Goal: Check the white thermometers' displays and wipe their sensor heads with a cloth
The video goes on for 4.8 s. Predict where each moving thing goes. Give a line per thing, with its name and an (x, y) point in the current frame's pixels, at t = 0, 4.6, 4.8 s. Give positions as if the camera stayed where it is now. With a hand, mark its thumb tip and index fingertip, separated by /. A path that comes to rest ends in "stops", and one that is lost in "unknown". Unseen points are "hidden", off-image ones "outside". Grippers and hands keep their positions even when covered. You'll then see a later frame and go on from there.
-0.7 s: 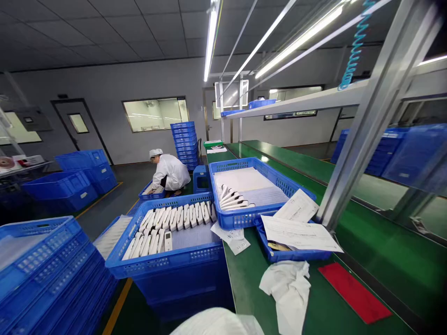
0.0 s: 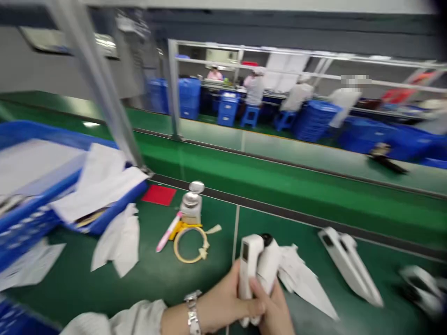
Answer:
white infrared thermometer: (248, 277) (232, 253) (232, 258)
left hand: (267, 306)/(260, 262) (249, 253)/(250, 262) (226, 245)/(234, 262)
right hand: (254, 276)/(255, 263) (267, 280)/(252, 259) (254, 274)/(246, 257)

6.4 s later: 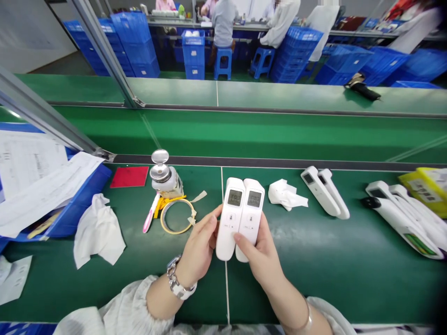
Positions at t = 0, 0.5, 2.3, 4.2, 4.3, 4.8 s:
white infrared thermometer: (250, 220) (252, 220) hidden hidden (236, 216) (235, 220)

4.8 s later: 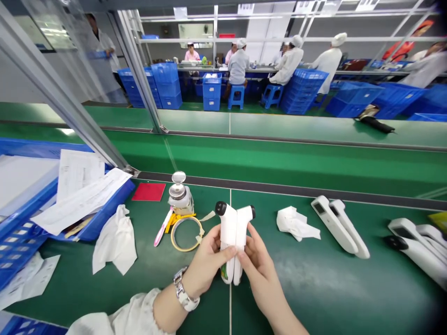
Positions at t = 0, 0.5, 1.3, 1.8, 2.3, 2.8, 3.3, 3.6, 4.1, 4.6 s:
left hand: (238, 245)/(234, 225) (233, 240)/(226, 221) (233, 242)/(226, 220) (234, 243)/(226, 220) (236, 244)/(225, 219) (225, 231)/(221, 219) (214, 224)/(223, 219) (217, 225)/(223, 218) stops
right hand: (242, 246)/(246, 223) (245, 244)/(247, 226) (254, 246)/(253, 227) (254, 246)/(252, 226) (252, 246)/(250, 227) (248, 247)/(245, 228) (251, 244)/(246, 227) (252, 240)/(247, 226) stops

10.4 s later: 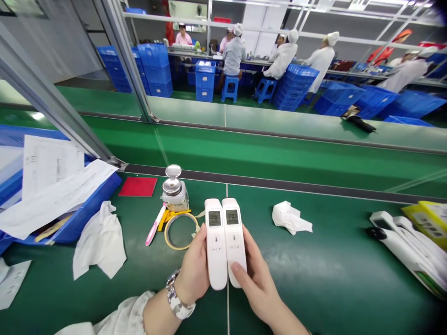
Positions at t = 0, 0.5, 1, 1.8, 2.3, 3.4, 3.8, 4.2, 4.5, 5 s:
white infrared thermometer: (216, 244) (216, 243) (216, 244) (216, 244) (216, 244) (215, 243) (214, 239) (211, 234) (214, 239) (215, 243)
white infrared thermometer: (235, 242) (235, 242) (235, 242) (234, 243) (234, 242) (233, 241) (230, 235) (221, 232) (226, 237) (229, 244)
left hand: (207, 222)/(227, 220) (207, 223)/(227, 221) (207, 222)/(227, 220) (207, 222)/(226, 219) (210, 224)/(225, 219) (215, 227)/(222, 217) (208, 222)/(220, 218) (213, 224)/(218, 215) (220, 229)/(224, 222) (222, 230)/(221, 219)
right hand: (236, 260)/(241, 227) (236, 261)/(242, 228) (235, 261)/(242, 227) (234, 262)/(242, 228) (233, 263)/(242, 228) (233, 262)/(241, 228) (228, 264)/(238, 233) (227, 268)/(224, 242) (231, 256)/(231, 238) (231, 267)/(232, 241)

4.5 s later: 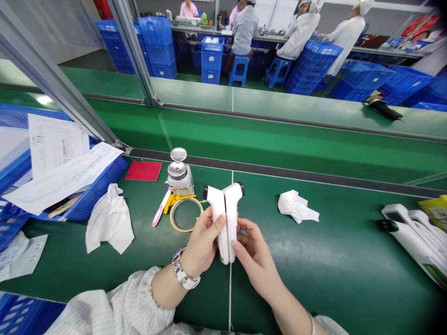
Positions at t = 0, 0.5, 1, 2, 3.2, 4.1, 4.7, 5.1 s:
white infrared thermometer: (232, 221) (235, 229) (239, 226) (243, 225) (238, 232) (241, 227) (240, 228) (241, 231)
small white cloth: (297, 206) (297, 206) (297, 206) (297, 206) (294, 205) (260, 241) (258, 240) (263, 237)
left hand: (226, 214)/(230, 208) (229, 215)/(227, 205) (226, 212)/(225, 203) (229, 217)/(232, 207) (235, 227)/(231, 217) (241, 231)/(235, 220) stops
right hand: (236, 240)/(237, 223) (236, 250)/(238, 226) (242, 240)/(241, 217) (237, 239)/(235, 225) (281, 207)/(281, 201) (256, 235)/(246, 230) (256, 236)/(245, 232) (258, 233)/(248, 226)

